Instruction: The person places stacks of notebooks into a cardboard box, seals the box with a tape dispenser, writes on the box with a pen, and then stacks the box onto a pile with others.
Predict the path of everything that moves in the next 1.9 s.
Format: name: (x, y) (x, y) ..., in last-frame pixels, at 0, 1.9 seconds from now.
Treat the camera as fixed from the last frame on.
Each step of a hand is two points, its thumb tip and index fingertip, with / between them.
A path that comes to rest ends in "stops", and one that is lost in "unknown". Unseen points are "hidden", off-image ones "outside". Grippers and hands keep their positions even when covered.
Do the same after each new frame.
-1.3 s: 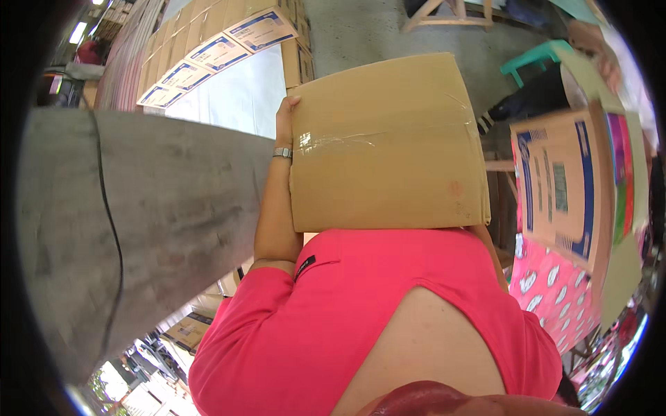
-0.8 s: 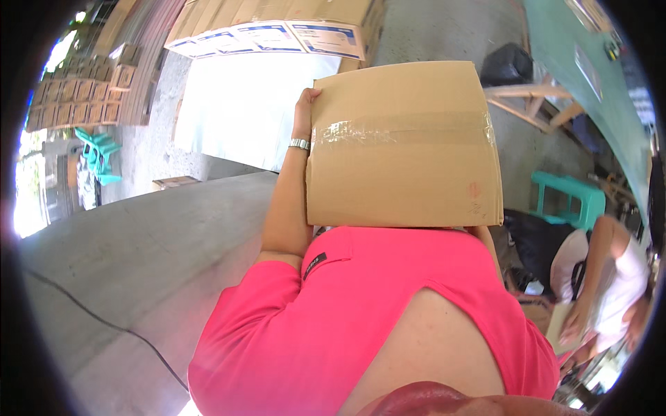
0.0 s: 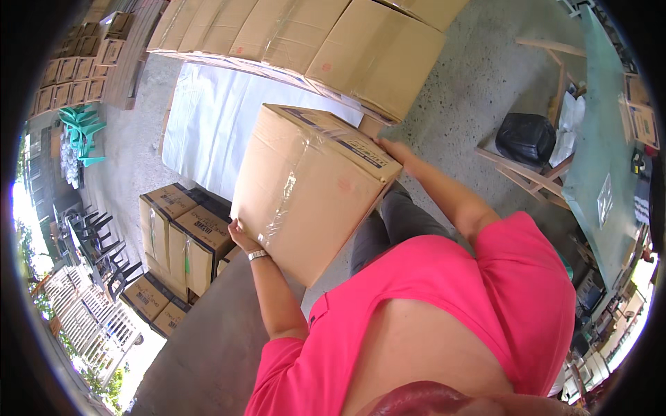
sealed cardboard box: (309, 187) (315, 143)
right hand: (379, 142)/(380, 149) outside

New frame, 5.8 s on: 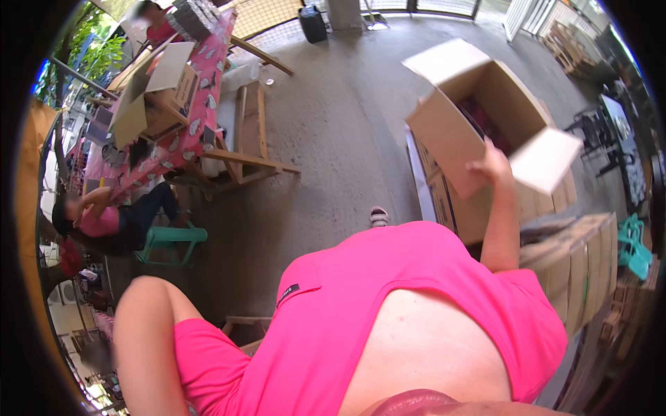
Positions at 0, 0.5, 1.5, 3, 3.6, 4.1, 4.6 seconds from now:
stack of purple spiral notebooks: (185, 21) (185, 21) (185, 21) (183, 22) (200, 19) (270, 7) (393, 18)
right hand: (469, 168)/(487, 136) (428, 68)/(440, 60) outside (205, 17)/(201, 16) (220, 19)/(217, 22) (267, 10)/(272, 24) (376, 21)/(383, 48)

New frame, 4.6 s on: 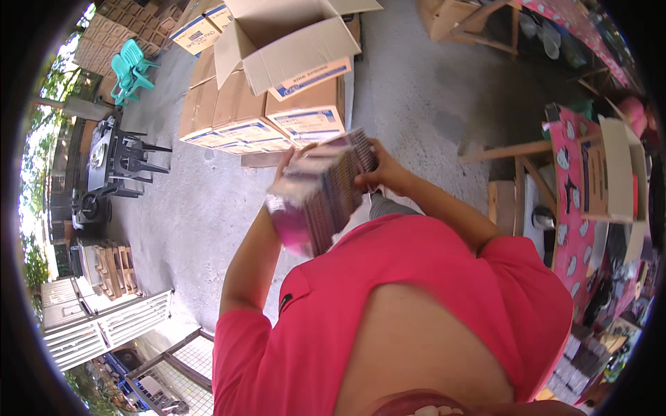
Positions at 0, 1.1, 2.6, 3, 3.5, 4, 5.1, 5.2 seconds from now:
stack of purple spiral notebooks: (321, 192) (180, 80) (211, 124) (209, 125) (208, 102) (195, 125) (270, 33) (270, 33)
left hand: (290, 153)/(318, 149) (190, 94)/(222, 81) (202, 138)/(222, 114) (200, 138)/(220, 113) (198, 111)/(222, 88) (190, 135)/(210, 110) (277, 59)/(268, 49) (277, 61)/(269, 49)
right hand: (356, 183)/(360, 143) (202, 80)/(200, 56) (308, 73)/(326, 76) (315, 47)/(322, 49) (221, 63)/(211, 50) (300, 13)/outside (297, 67)/(295, 67) (290, 78)/(284, 79)

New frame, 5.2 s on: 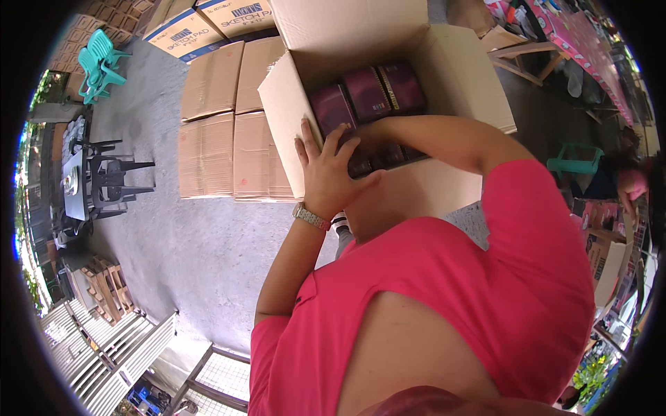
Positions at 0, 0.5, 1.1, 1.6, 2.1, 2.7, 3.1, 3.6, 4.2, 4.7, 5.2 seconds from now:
stack of purple spiral notebooks: hidden hidden hidden (547, 358) (547, 358) (548, 356) (547, 348) (543, 335) (405, 371) (287, 364) (258, 171)
left hand: (375, 176)/(355, 142) (364, 188)/(344, 174) (311, 151)/(293, 138) (398, 269)/(402, 249) (528, 335)/(534, 320) (560, 358)/(558, 347) (558, 354)/(556, 349) (549, 336)/(548, 331) (385, 361)/(388, 341) (279, 371)/(274, 344) (201, 207)/(219, 155)
right hand: (356, 157)/(341, 149) (371, 129)/(368, 119) (458, 296)/(464, 282) (440, 374)/(445, 370) (519, 375)/(523, 371) (538, 356)/(535, 356) (537, 354)/(536, 347) (534, 342)/(539, 337) (474, 356)/(496, 326) (411, 80)/(430, 31) (320, 148)/(326, 62)

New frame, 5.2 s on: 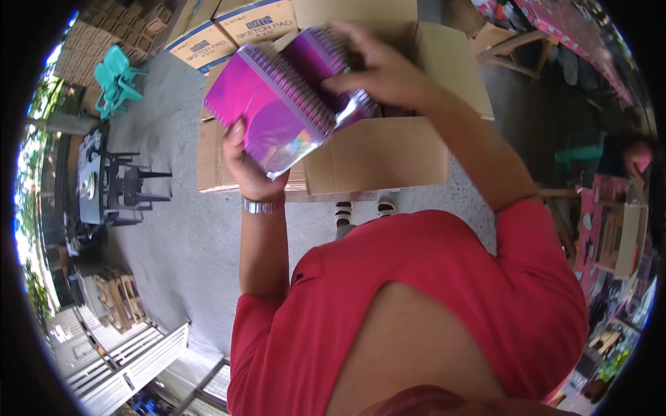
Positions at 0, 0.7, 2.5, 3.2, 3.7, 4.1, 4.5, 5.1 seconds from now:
stack of purple spiral notebooks: (281, 102) (349, 50) hidden hidden hidden hidden (363, 97) (363, 97)
stack of purple spiral notebooks: (574, 370) (574, 370) (574, 370) (574, 377) (578, 365) (567, 336) (486, 320) (271, 281)
left hand: (228, 130)/(248, 98) (330, 38)/(341, 36) (598, 327)/(593, 323) (589, 379)/(588, 368) (588, 369)/(588, 366) (574, 347)/(576, 342) (448, 351)/(475, 324) (259, 293)/(272, 248)
right hand: (332, 86)/(336, 30) (358, 37)/(365, 33) (543, 373)/(545, 368) (567, 378)/(565, 381) (564, 382)/(564, 376) (563, 359)/(564, 344) (521, 337)/(538, 310) (425, 51)/(447, 27)

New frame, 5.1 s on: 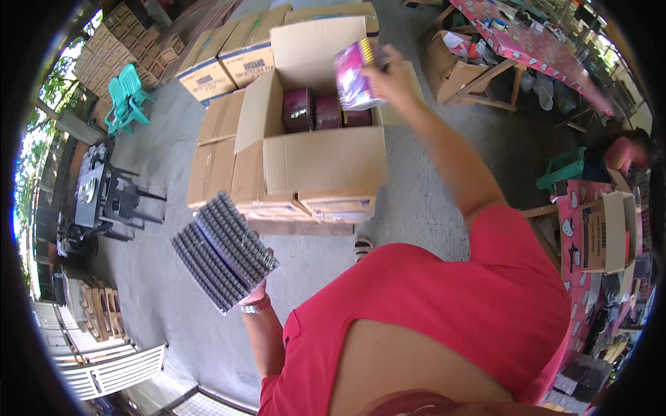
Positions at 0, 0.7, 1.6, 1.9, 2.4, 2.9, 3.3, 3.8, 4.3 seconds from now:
stack of purple spiral notebooks: (225, 253) (283, 74) (313, 108) (328, 96) (346, 108) stops
left hand: (211, 259)/(229, 221) (269, 90)/(276, 74) (300, 78)/(288, 60) (335, 114)/(343, 117) (319, 117)/(318, 110) (564, 262)/(563, 255) (578, 340)/(574, 339) (580, 377)/(577, 364) (575, 371)/(565, 369)
right hand: (362, 71)/(386, 52) (316, 77)/(339, 56) (305, 131)/(314, 124) (309, 142)/(316, 135) (488, 311)/(495, 304) (518, 376)/(520, 371) (535, 401)/(534, 397) (551, 381)/(550, 385) (544, 384)/(545, 379)

